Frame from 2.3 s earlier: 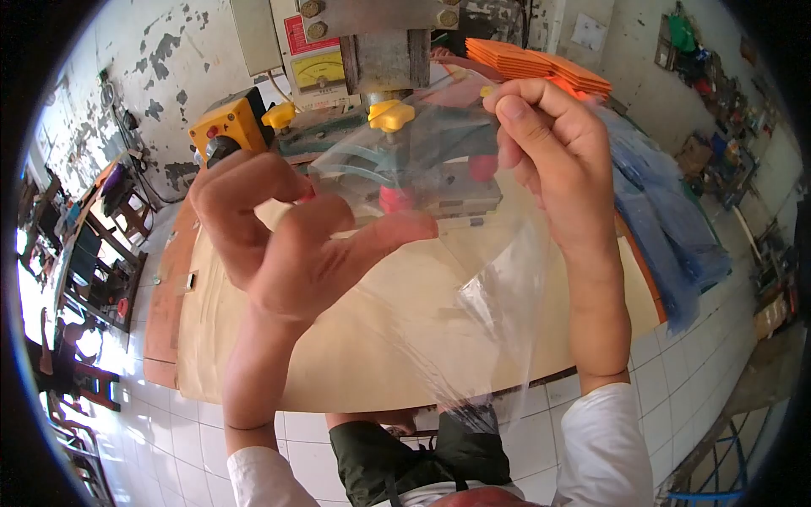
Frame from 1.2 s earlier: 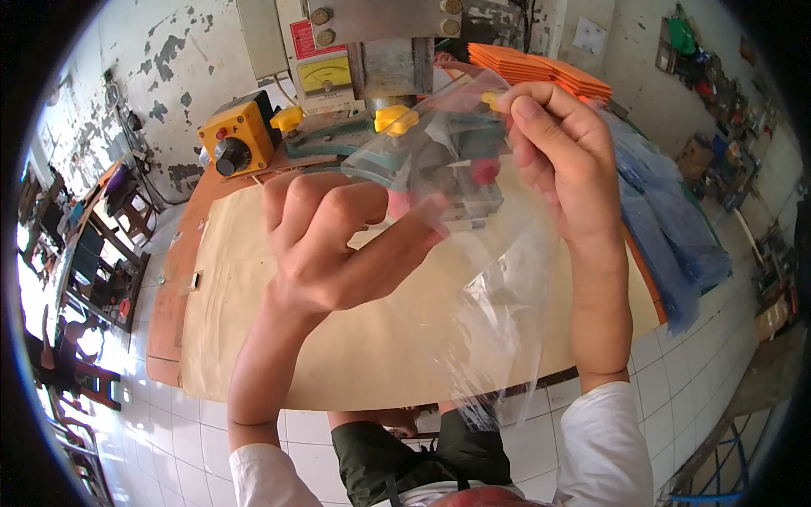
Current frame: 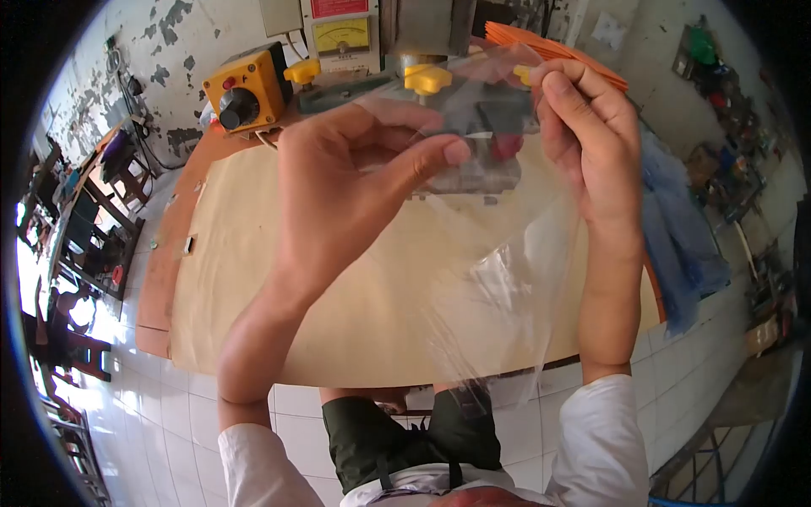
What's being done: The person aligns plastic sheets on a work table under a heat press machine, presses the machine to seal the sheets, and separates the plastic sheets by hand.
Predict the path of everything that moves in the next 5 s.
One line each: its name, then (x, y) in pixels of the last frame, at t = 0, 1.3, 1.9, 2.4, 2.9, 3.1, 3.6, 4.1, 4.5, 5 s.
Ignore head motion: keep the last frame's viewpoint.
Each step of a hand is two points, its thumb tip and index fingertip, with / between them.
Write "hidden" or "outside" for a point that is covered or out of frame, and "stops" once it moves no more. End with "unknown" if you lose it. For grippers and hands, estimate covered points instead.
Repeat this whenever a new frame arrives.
clear plastic sheet: (482, 228) (461, 239) (430, 277) (415, 275) (391, 247) (396, 247) (400, 248) (404, 236) (405, 218) (401, 208)
left hand: (448, 147)/(435, 118) (186, 159)/(181, 148) (355, 169)/(381, 124) (396, 219)/(380, 202) (335, 153)/(311, 155) (346, 154)/(323, 156) (326, 152)/(319, 149) (290, 136)/(294, 126) (254, 118)/(256, 115) (223, 110)/(225, 111)
right hand: (554, 74)/(532, 79) (497, 135)/(485, 136) (434, 204)/(430, 199) (446, 191)/(445, 186) (496, 147)/(487, 156) (502, 142)/(497, 147) (516, 182)/(510, 169) (570, 167)/(572, 169) (578, 168)/(577, 170) (579, 145)/(580, 154)

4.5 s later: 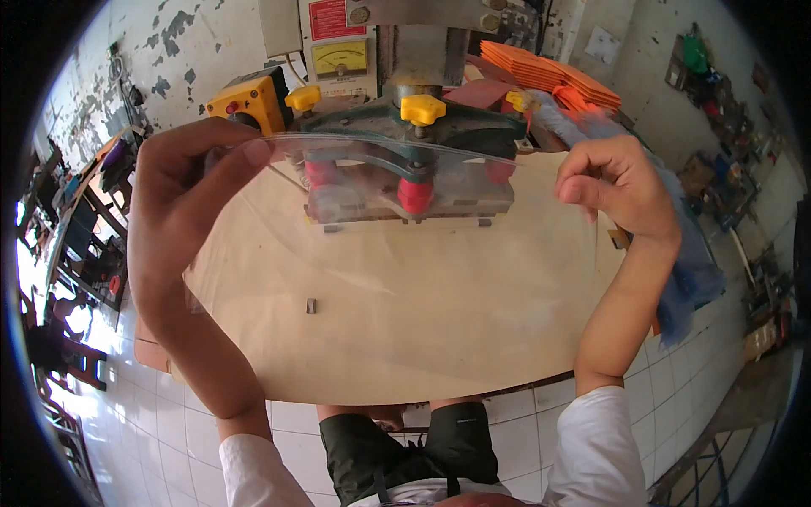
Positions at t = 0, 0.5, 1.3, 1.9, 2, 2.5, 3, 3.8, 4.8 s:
clear plastic sheet: (403, 247) (399, 237) (418, 218) (425, 197) (427, 199) (393, 216) (396, 217) (401, 208) (400, 209)
left hand: (261, 149)/(262, 145) (230, 139)/(231, 139) (210, 133)/(206, 144) (218, 121)/(218, 127) (227, 119)/(229, 123) (230, 143)/(242, 138) (251, 134)/(260, 128) (245, 118)/(252, 131) (246, 116)/(252, 128)
right hand: (566, 195)/(565, 196) (568, 171)/(569, 179) (591, 128)/(571, 142) (589, 128)/(574, 121) (594, 123)/(581, 117) (607, 121)/(594, 123) (599, 120)/(588, 122) (589, 124)/(576, 124) (586, 125)/(574, 124)

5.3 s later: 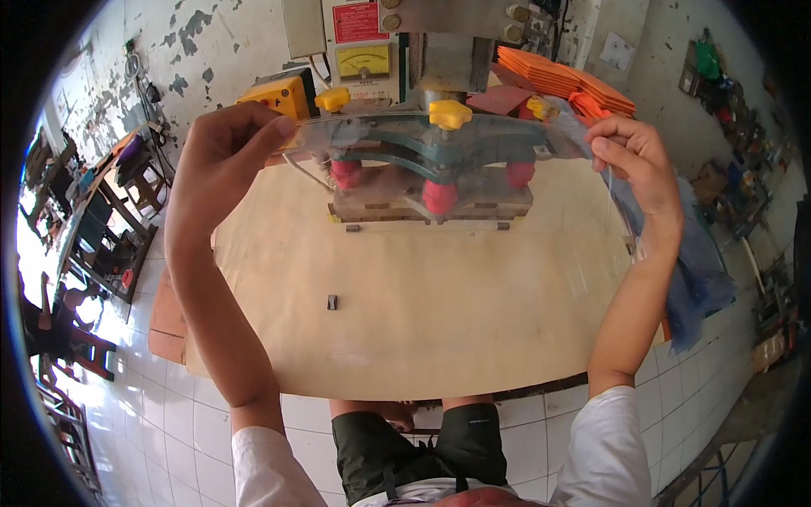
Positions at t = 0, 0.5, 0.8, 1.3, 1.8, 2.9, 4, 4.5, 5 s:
clear plastic sheet: (431, 215) (435, 231) (437, 233) (437, 233) (438, 232) (440, 228) (439, 215) (417, 215) (414, 215)
right hand: (599, 143)/(589, 142) (586, 145)/(583, 150) (584, 144)/(582, 150) (582, 141)/(579, 147) (582, 142)/(580, 148) (591, 139)/(591, 148) (610, 138)/(604, 148) stops

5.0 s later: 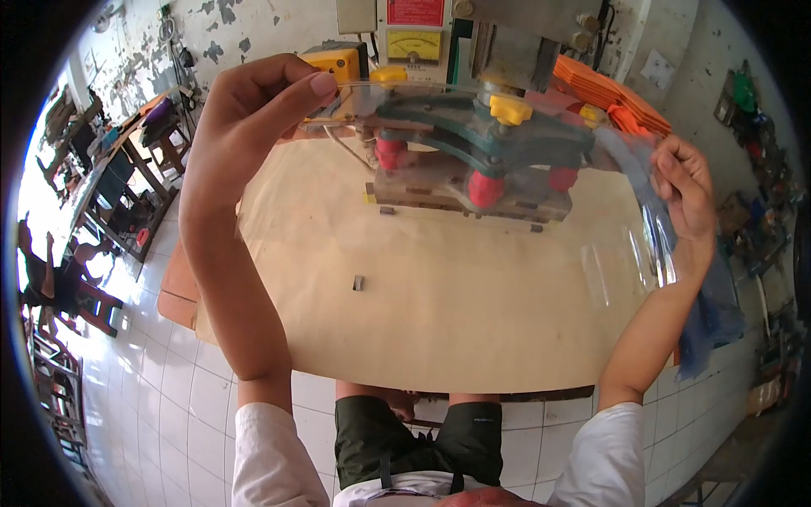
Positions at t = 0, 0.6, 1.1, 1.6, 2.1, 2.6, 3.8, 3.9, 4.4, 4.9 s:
clear plastic sheet: (471, 203) (465, 213) (465, 210) (466, 207) (474, 198) (483, 198) (479, 194) (477, 193) (490, 231) (495, 279)
left hand: (328, 82)/(323, 100) (322, 131)/(340, 122) (341, 102)/(342, 108) (333, 87)/(337, 101) (331, 89)/(330, 94) (279, 70)/(281, 89) (282, 71)/(284, 92) (285, 70)/(287, 92) (421, 118)/(407, 127) (466, 178)/(457, 184)
right hand: (664, 153)/(656, 164) (673, 153)/(666, 163) (671, 150)/(664, 160) (672, 150)/(666, 160) (653, 154)/(649, 165) (651, 169)/(639, 170) (646, 179)/(628, 147) (647, 177)/(631, 145) (626, 153)/(623, 116) (593, 198)/(591, 208)

